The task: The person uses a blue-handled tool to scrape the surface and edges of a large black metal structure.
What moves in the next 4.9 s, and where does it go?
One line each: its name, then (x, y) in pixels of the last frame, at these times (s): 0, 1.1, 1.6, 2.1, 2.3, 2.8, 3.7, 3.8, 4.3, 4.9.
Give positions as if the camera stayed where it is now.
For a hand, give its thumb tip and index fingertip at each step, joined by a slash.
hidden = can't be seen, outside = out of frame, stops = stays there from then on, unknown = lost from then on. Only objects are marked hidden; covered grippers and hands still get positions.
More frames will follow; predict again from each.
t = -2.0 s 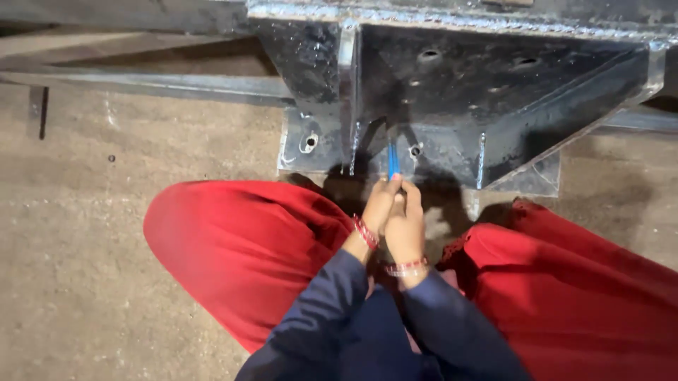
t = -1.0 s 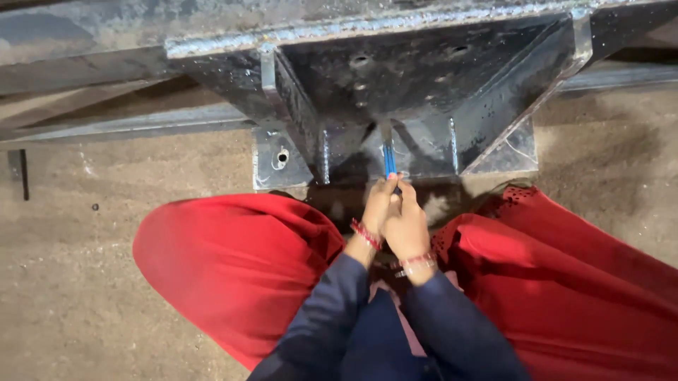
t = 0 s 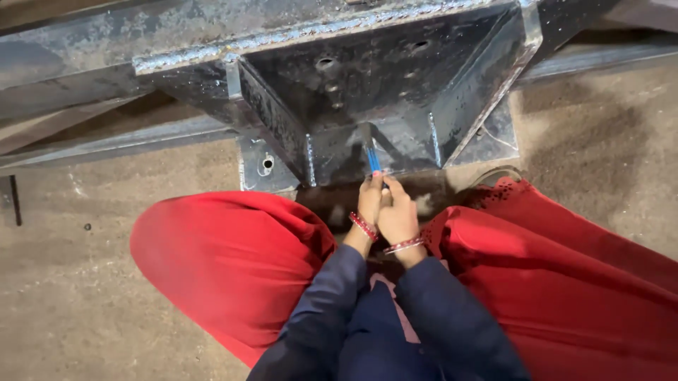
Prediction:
blue-handled metal chisel: (374, 163) (400, 160) (410, 157) (407, 180) (411, 181) (404, 177) (400, 174) (412, 173) (414, 174) (429, 163)
left hand: (380, 169)/(391, 177) (392, 180)/(409, 181) (404, 172)/(418, 176) (420, 201)/(420, 205) (429, 199)/(429, 208) (417, 199)/(423, 198) (416, 192)/(421, 195) (426, 199)/(432, 205) (433, 211)/(435, 205) (441, 186)/(442, 185)
right hand: (385, 188)/(384, 171) (395, 212)/(409, 184) (407, 194)/(417, 179) (404, 202)/(396, 204) (404, 201)/(406, 201) (402, 195)/(405, 188) (399, 190)/(407, 181) (412, 201)/(418, 190) (415, 196)/(419, 191) (424, 181)/(431, 180)

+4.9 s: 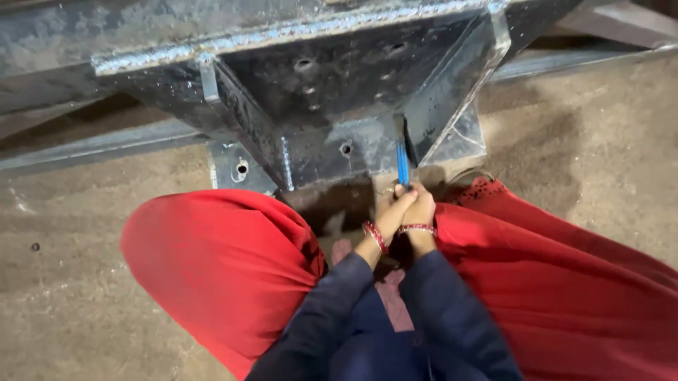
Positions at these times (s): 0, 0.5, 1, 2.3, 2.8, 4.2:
blue-handled metal chisel: (403, 167) (403, 173) (406, 173) (389, 177) (404, 175) (379, 172)
left hand: (415, 188)/(416, 188) (418, 192)/(417, 185) (418, 202)/(418, 194) (396, 208)/(393, 207) (412, 208)/(410, 207) unknown
right hand: (398, 185)/(405, 184) (401, 187)/(406, 187) (404, 195)/(408, 193) (386, 200)/(391, 186) (401, 200)/(401, 191) (377, 195)/(377, 182)

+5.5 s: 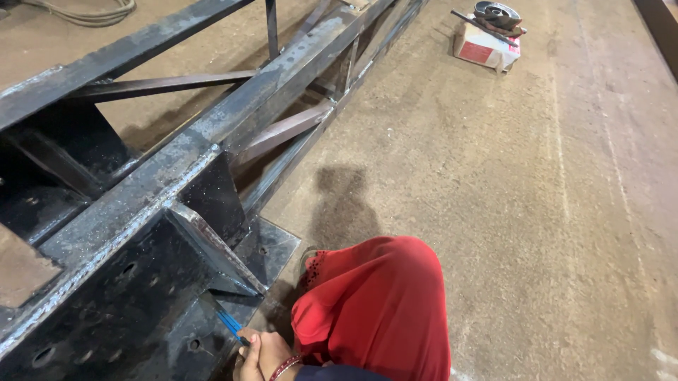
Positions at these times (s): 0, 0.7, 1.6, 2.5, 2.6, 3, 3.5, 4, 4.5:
blue-handled metal chisel: (232, 325) (231, 336) (243, 333) (236, 343) (234, 341) (230, 340) (232, 339) (232, 344) (227, 344)
right hand: (241, 352)/(234, 345) (247, 351)/(237, 343) (261, 342)/(254, 331) (249, 356)/(250, 362) (245, 356)/(246, 362) (243, 355)/(241, 363) (242, 354)/(243, 361) (245, 361)/(245, 368) (250, 354)/(249, 359)

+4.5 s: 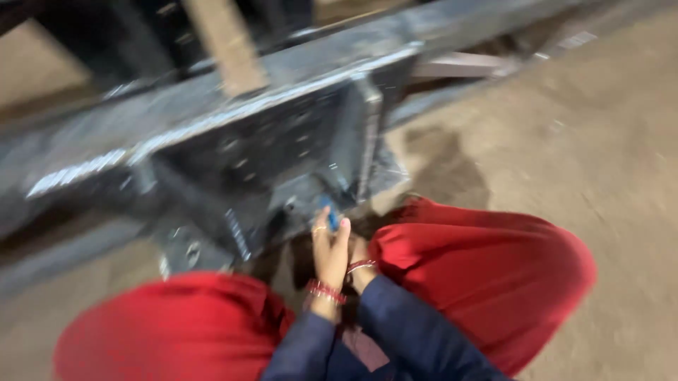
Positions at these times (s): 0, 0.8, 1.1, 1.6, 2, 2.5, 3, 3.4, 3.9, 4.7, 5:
blue-handled metal chisel: (332, 217) (336, 206) (348, 209) (338, 212) (323, 206) (335, 200) (337, 204) (337, 200) (348, 194) (354, 192) (356, 187)
left hand: (345, 223)/(328, 209) (341, 208)/(357, 208) (350, 215)/(367, 217) (344, 209)/(356, 209) (326, 203)/(330, 210) (339, 207)/(350, 202) (339, 202)/(350, 196) (340, 202)/(350, 201) (356, 188)/(361, 189) (362, 198)/(364, 197) (366, 190)/(367, 196)
right hand: (336, 237)/(332, 240) (338, 242)/(338, 220) (355, 263)/(361, 238) (348, 252)/(348, 229) (336, 229)/(335, 211) (352, 241)/(348, 227) (343, 242)/(337, 231) (337, 240)/(334, 228) (360, 226)/(354, 218) (368, 212)/(361, 208) (384, 209)/(369, 209)

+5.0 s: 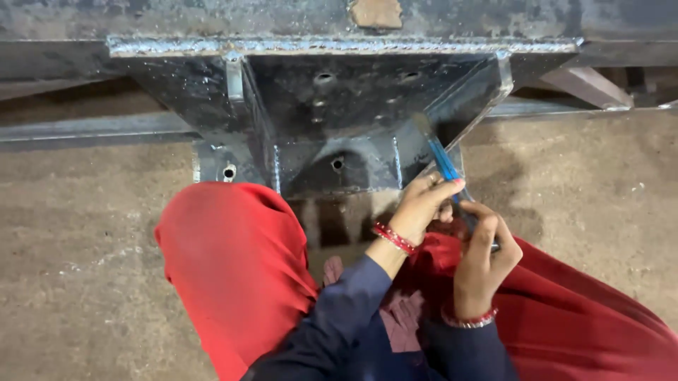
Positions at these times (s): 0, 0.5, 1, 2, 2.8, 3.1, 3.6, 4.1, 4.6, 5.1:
blue-handled metal chisel: (452, 177) (445, 175) (438, 171) (441, 193) (439, 174) (429, 178) (428, 173) (424, 173) (403, 214) (413, 177)
left hand: (457, 183)/(453, 189) (447, 187)/(447, 190) (444, 178)/(445, 182) (437, 195)/(443, 195) (437, 185)/(435, 204) (442, 182)/(442, 203) (429, 181)/(427, 198) (428, 184)/(426, 201) (407, 197)/(412, 206) (417, 180)/(424, 184)
right hand: (489, 215)/(466, 208) (453, 204)/(447, 191) (452, 197)/(454, 178) (454, 230)/(459, 213) (449, 200)/(453, 191) (433, 203)/(439, 196) (436, 197)/(442, 189) (432, 198)/(436, 190) (396, 240)/(385, 248) (406, 208)/(395, 208)

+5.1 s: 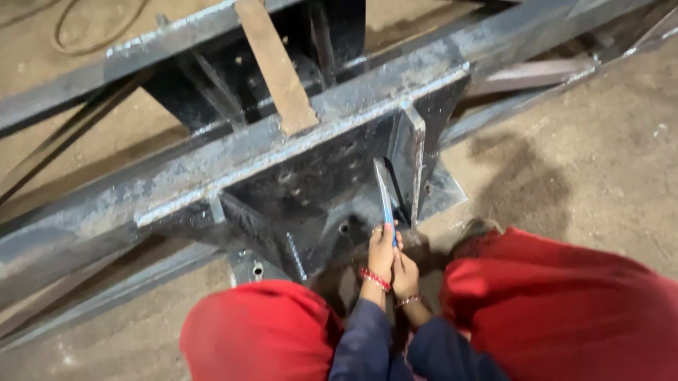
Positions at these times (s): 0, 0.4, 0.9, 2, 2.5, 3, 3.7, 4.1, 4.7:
blue-handled metal chisel: (389, 217) (389, 210) (387, 210) (396, 191) (393, 204) (390, 197) (395, 179) (392, 196) (403, 178)
left hand: (388, 220)/(398, 220) (388, 214)/(398, 214) (383, 211)/(395, 209) (393, 205)/(401, 202) (391, 213)/(399, 212) (389, 208)/(395, 204) (396, 191)/(403, 184) (393, 198)/(400, 192) (401, 193)/(407, 184)
right hand: (396, 245)/(389, 248) (394, 242)/(391, 236) (394, 238)/(398, 220) (394, 238)/(389, 234) (391, 248)/(385, 244) (388, 238)/(380, 240) (400, 221)/(394, 223) (400, 230)/(394, 232) (400, 227)/(395, 224)

